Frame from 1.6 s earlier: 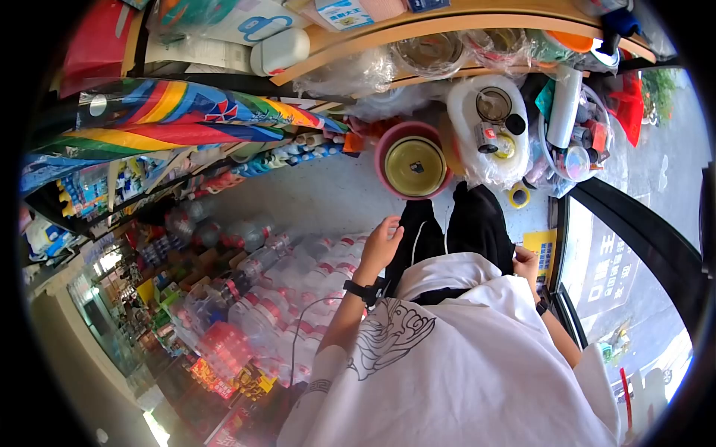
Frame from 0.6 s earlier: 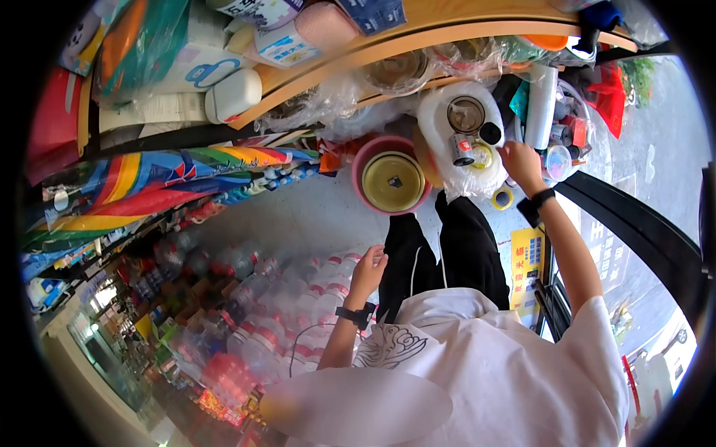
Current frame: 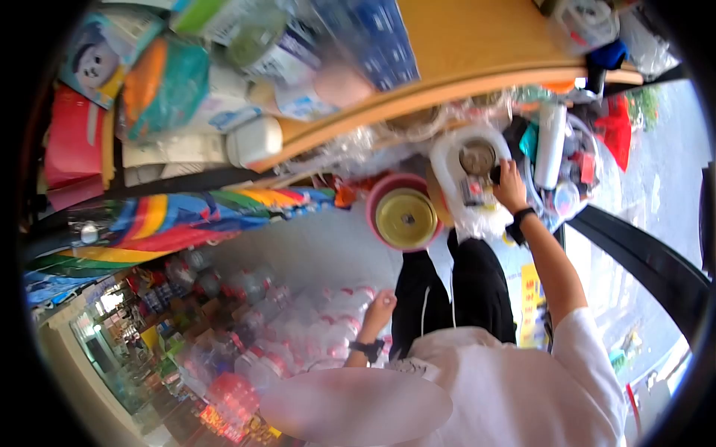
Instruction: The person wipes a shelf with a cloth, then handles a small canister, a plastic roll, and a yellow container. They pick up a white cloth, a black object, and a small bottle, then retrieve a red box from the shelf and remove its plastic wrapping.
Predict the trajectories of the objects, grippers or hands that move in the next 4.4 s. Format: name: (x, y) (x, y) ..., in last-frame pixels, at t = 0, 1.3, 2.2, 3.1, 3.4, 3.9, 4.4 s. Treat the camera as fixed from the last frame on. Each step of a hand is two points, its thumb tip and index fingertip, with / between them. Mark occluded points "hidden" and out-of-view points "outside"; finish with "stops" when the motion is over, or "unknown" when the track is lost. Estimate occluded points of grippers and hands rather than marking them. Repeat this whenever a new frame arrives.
dark blue cloth: (605, 58) (624, 76) outside outside outside outside outside
left hand: (394, 297)/(390, 290) (383, 266)/(379, 253) (372, 141)/(366, 111) (373, 122)/(367, 93) (375, 120)/(367, 96) (379, 119)/(367, 95) (380, 118)/(368, 95)
right hand: (495, 181)/(501, 157) (622, 80)/(635, 81) outside outside outside outside outside

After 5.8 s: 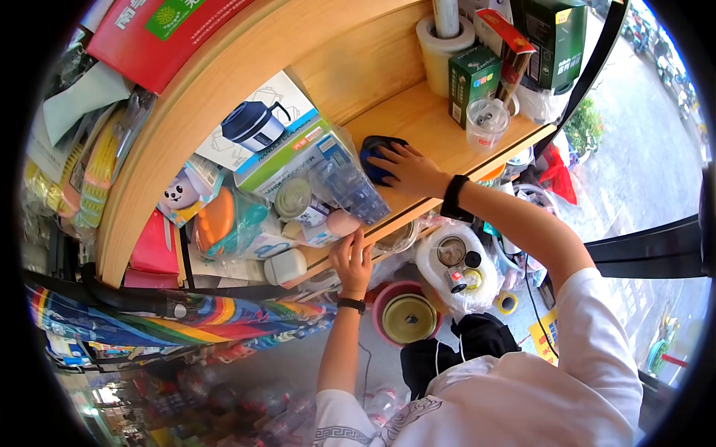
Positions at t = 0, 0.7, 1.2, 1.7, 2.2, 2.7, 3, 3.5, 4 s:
dark blue cloth: (379, 156) (414, 148) (399, 169) (435, 133) (413, 166) (422, 121) (423, 121) (409, 133) (402, 120)
right hand: (384, 179)/(369, 157) (409, 178)/(402, 151) (403, 193)/(396, 166) (422, 153)/(430, 126) (411, 192)/(408, 164) (411, 139)/(416, 112) (410, 139)/(417, 112) (401, 149)/(398, 121) (396, 137)/(398, 112)

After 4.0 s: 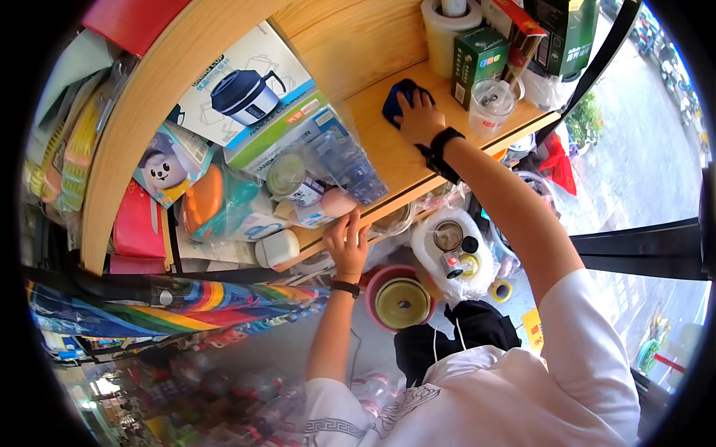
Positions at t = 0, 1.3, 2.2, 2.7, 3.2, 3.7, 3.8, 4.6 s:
dark blue cloth: (403, 98) (405, 72) (379, 124) (380, 129) (411, 170) (428, 155) (433, 140) (453, 149)
right hand: (395, 116)/(398, 90) (389, 84)/(402, 63) (382, 143)/(379, 116) (381, 144)/(372, 123) (425, 180)/(411, 158) (437, 170)/(432, 146) (436, 155)/(436, 133) (453, 161)/(461, 141)

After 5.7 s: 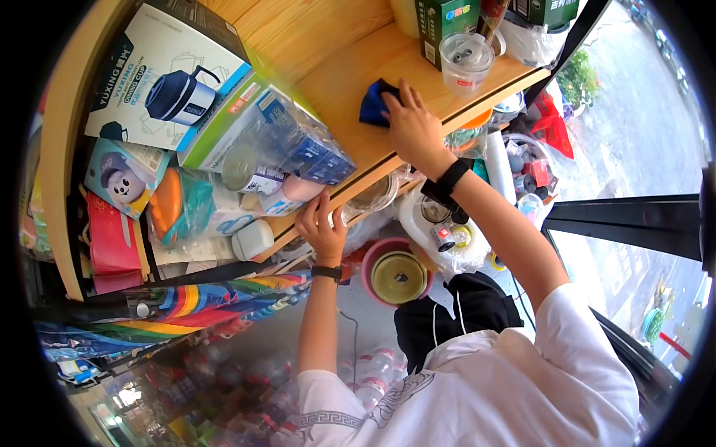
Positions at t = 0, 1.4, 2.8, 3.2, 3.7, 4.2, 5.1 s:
dark blue cloth: (378, 103) (391, 110) (412, 156) (390, 78) (325, 104) (378, 147) (325, 99)
right hand: (388, 112)/(389, 94) (413, 149)/(410, 135) (404, 162)/(413, 151) (386, 78)/(396, 66) (325, 110)/(314, 95) (387, 140)/(362, 135) (321, 92)/(308, 90)

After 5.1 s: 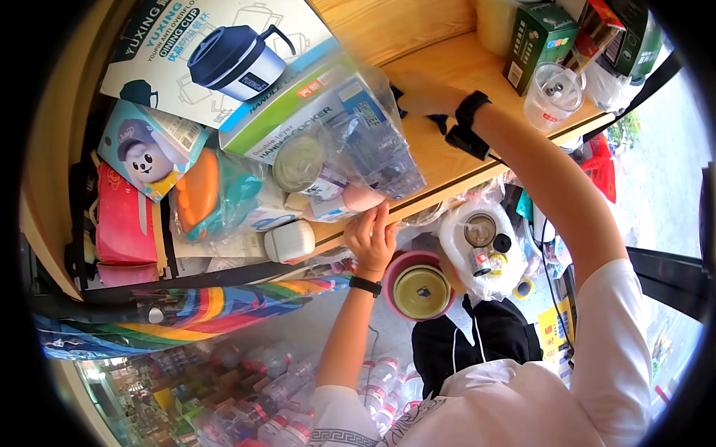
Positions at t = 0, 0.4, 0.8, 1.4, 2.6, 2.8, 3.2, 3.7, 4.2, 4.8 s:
dark blue cloth: (399, 101) (436, 154) (393, 88) (418, 127) (482, 122) (469, 108) (449, 160) (463, 132) (433, 135) (479, 222)
right hand: (397, 92)/(381, 87) (450, 149)/(423, 138) (388, 76)/(376, 61) (425, 126)/(403, 124) (491, 130)/(469, 107) (472, 115)/(471, 86) (452, 177)/(446, 157) (447, 142)/(463, 112) (434, 157)/(428, 123) (473, 228)/(473, 202)

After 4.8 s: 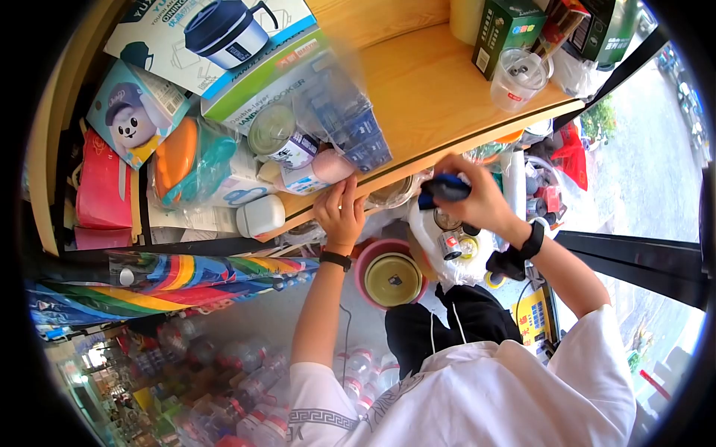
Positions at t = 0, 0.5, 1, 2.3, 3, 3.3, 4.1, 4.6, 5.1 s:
dark blue cloth: (444, 190) (427, 129) (418, 207) (425, 294) (433, 281) (478, 278) (475, 315) stops
white tissue cloth: hidden hidden hidden hidden (331, 408) (348, 350) hidden hidden hidden
left hand: (362, 192)/(353, 175) (363, 191)/(352, 176) (361, 193)/(352, 175) (349, 446)/outside (348, 415)/(344, 407) (341, 358)/(354, 340) unknown
right hand: (438, 197)/(438, 172) (426, 142)/(422, 113) (421, 214)/(408, 192) (421, 301)/(419, 283) (428, 291)/(427, 269) (467, 285)/(473, 264) (464, 317)/(475, 298) stops

